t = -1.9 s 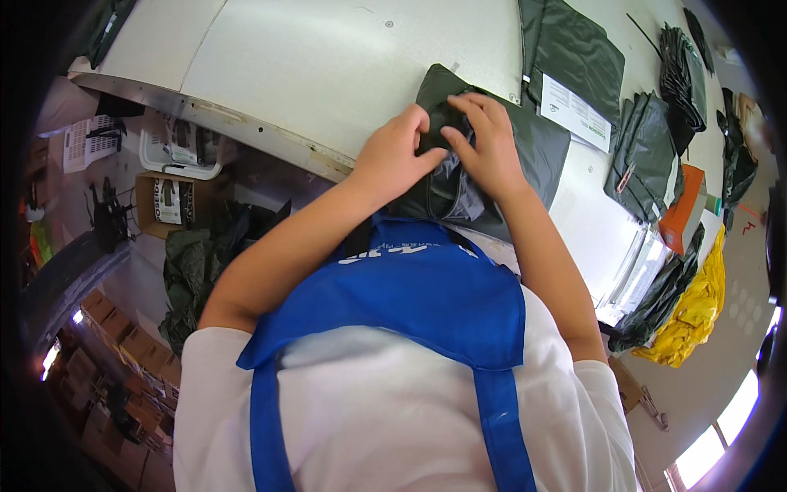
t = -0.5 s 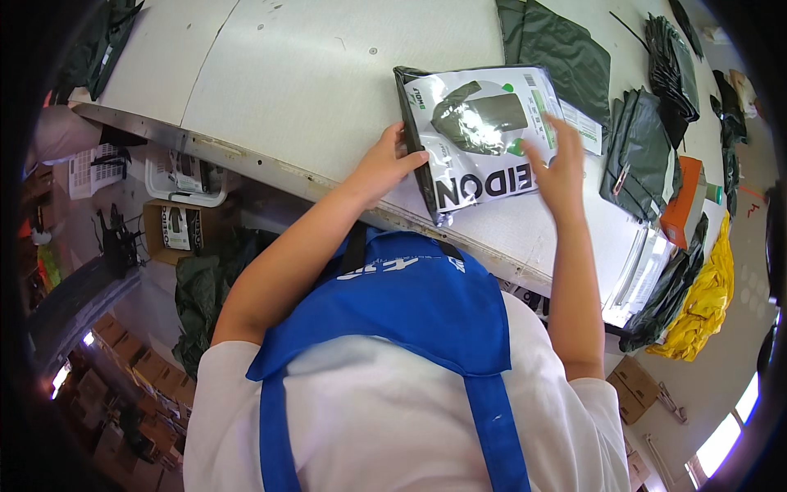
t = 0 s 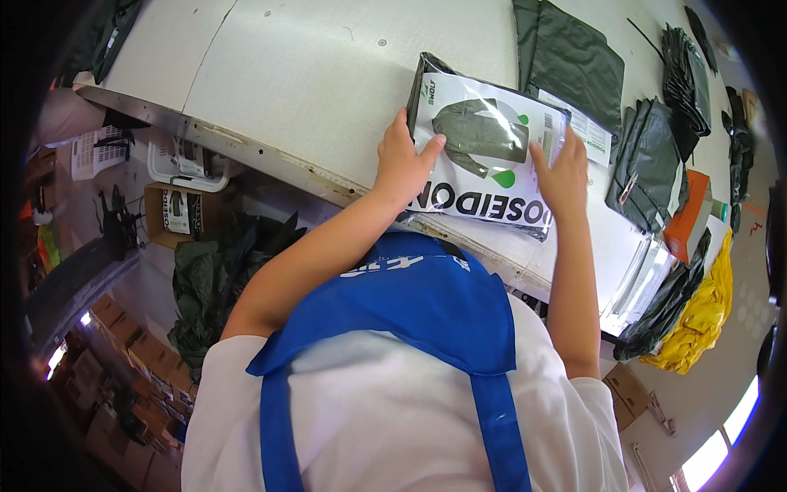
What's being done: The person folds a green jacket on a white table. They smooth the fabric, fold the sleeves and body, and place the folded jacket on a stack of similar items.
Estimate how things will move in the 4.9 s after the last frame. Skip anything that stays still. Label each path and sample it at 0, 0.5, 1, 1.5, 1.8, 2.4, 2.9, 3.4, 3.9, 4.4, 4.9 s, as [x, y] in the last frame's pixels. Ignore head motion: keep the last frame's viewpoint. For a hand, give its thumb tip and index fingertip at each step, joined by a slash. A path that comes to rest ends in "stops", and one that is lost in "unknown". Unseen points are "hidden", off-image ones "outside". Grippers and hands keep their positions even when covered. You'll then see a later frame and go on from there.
green Poseidon raincoat pouch: [486, 148] [483, 158] [488, 145] [479, 163] [478, 157] [485, 159] [489, 188] [482, 184] [478, 168] [488, 168] [492, 168]
left hand: [434, 142]/[400, 111] [443, 149]/[405, 113] [436, 123]/[460, 98] [427, 100]/[420, 94] [445, 95]/[436, 97] [473, 159]/[463, 161] [457, 160]/[463, 148] [463, 199]/[459, 143] [437, 169]/[428, 122] [449, 144]/[440, 144] [448, 150]/[442, 148]
right hand: [528, 148]/[565, 131] [468, 110]/[490, 86] [487, 246]/[502, 174] [456, 109]/[455, 88] [442, 136]/[451, 93] [489, 185]/[491, 161] [514, 189]/[509, 178] [475, 187]/[472, 173] [471, 167]/[463, 138] [433, 171]/[438, 134] [449, 173]/[449, 143]

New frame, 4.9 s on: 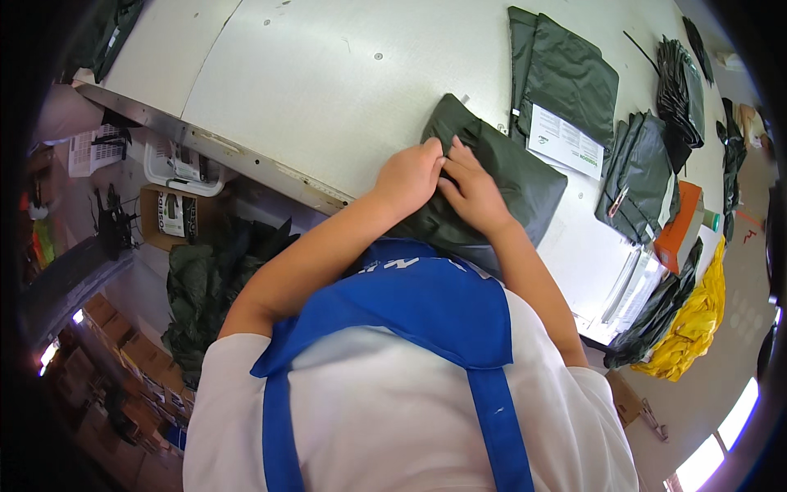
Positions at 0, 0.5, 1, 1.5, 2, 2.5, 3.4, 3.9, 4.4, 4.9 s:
green Poseidon raincoat pouch: [482, 182] [504, 197] [501, 201] [515, 219] [493, 213] [455, 218] [479, 206] [557, 288] [535, 393] [556, 359]
left hand: [440, 164]/[433, 162] [469, 182]/[468, 172] [457, 171]/[455, 166] [456, 182]/[454, 176] [435, 210]/[431, 208] [380, 254]/[376, 253] [447, 200]/[451, 151] [519, 217]/[520, 194] [516, 387]/[542, 365] [459, 276]/[466, 259]
right hand: [440, 186]/[441, 157] [449, 208]/[472, 167] [430, 247]/[427, 242] [454, 231]/[455, 229] [455, 201]/[458, 201] [447, 158]/[453, 154] [467, 206]/[496, 178] [491, 256]/[542, 240] [519, 430]/[523, 425] [567, 295]/[572, 288]

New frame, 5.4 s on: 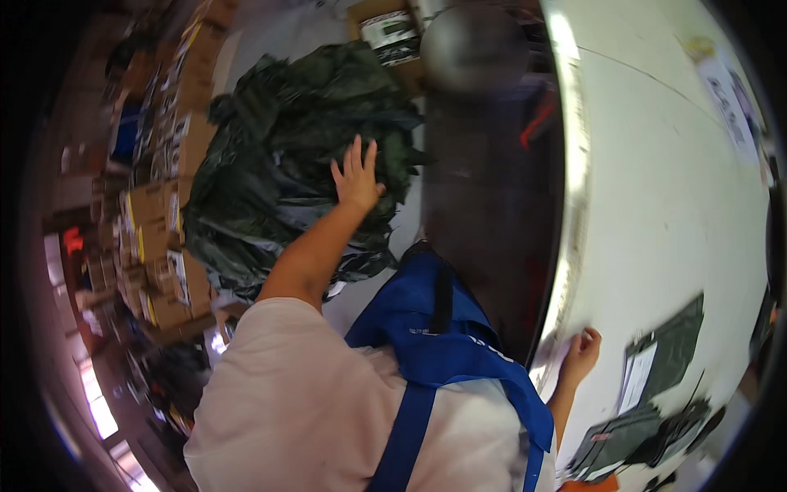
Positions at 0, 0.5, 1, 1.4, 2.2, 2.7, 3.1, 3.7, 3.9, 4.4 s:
green hooded rain jacket: [301, 178] [301, 178] [302, 180] [369, 51] [752, 182] [657, 244] [680, 242] [664, 317] [657, 313] [652, 337]
green rain trousers: hidden hidden hidden hidden outside [699, 78] [691, 70] [630, 59] [656, 71] [767, 217]
left hand: [384, 186]/[379, 144] [282, 166]/[250, 145] [163, 182]/[167, 168] [218, 210]/[251, 194] unknown
right hand: [579, 336]/[586, 329] [387, 210]/[390, 183] [250, 182]/[247, 168] unknown

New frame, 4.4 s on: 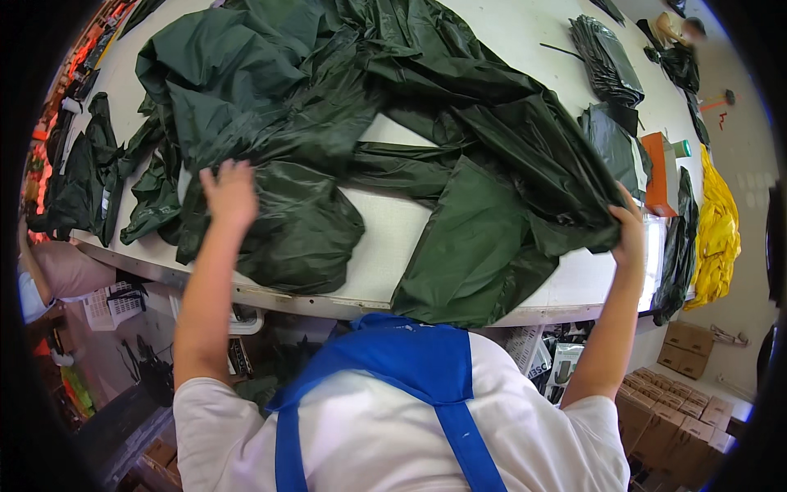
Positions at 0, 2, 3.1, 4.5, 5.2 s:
green hooded rain jacket: [498, 160] [495, 88] [487, 173] [484, 206] [515, 227]
right hand: [613, 209]/[613, 180] [688, 53]/[674, 57] [541, 283]/[556, 265] [519, 199]/[507, 201] [540, 298]/[534, 289]

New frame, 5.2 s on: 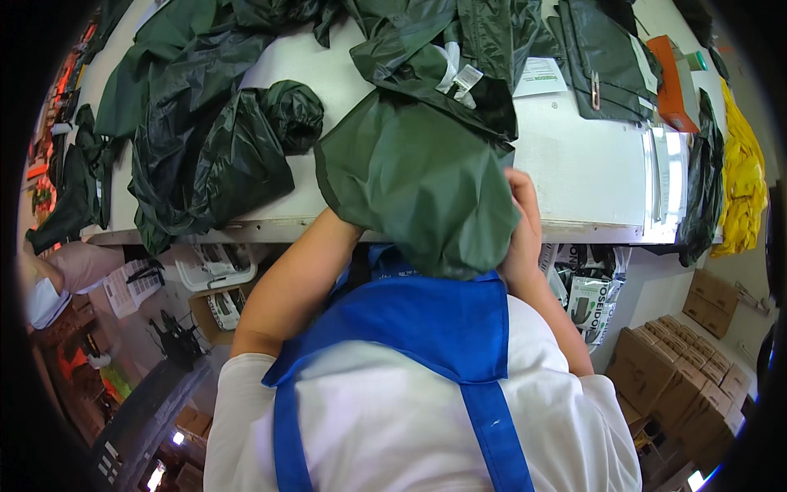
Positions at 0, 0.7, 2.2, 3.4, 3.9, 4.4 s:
green hooded rain jacket: [437, 92] [456, 86] [470, 106] [486, 101] [492, 94] [486, 90]
left hand: [434, 166]/[427, 115] [397, 172]/[394, 131] [373, 171]/[332, 142] [485, 191]/[503, 163] [481, 181]/[493, 155] [470, 199]/[482, 170]
right hand: [504, 195]/[494, 183] [486, 257]/[496, 188] [506, 160]/[507, 154] [547, 133]/[550, 126] [495, 202]/[484, 188] [493, 125]/[495, 122]

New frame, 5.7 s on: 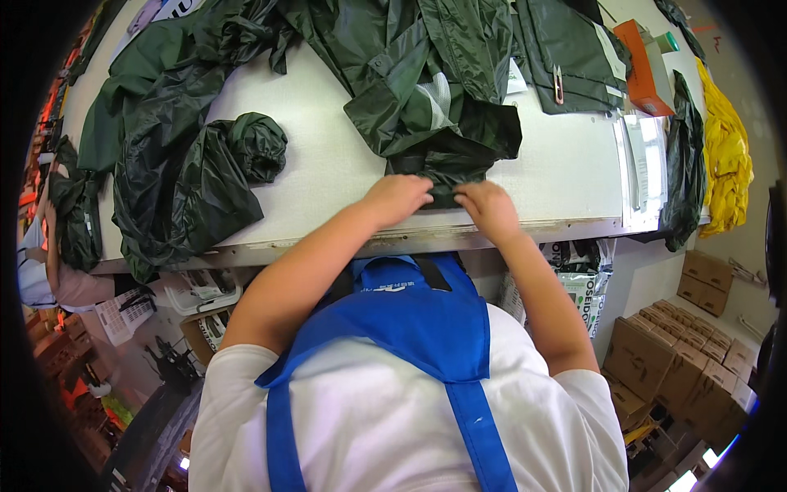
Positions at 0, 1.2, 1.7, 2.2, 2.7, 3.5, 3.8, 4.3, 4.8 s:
green hooded rain jacket: [430, 80] [428, 73] [425, 72] [428, 68] [429, 59] [412, 89] [411, 94] [411, 97] [426, 106]
left hand: [427, 201]/[424, 188] [428, 164]/[432, 157] [435, 161]/[429, 158] [418, 148]/[419, 135] [401, 134]/[408, 120] [458, 177]/[457, 167] [458, 198]/[463, 191] [470, 206]/[461, 198] [368, 171]/[362, 171]
right hand: [458, 210]/[459, 194] [476, 135]/[483, 137] [457, 173]/[455, 154] [475, 156]/[468, 133] [484, 140]/[492, 131] [460, 174]/[464, 167] [488, 204]/[482, 184] [486, 204]/[482, 189] [520, 205]/[526, 200]

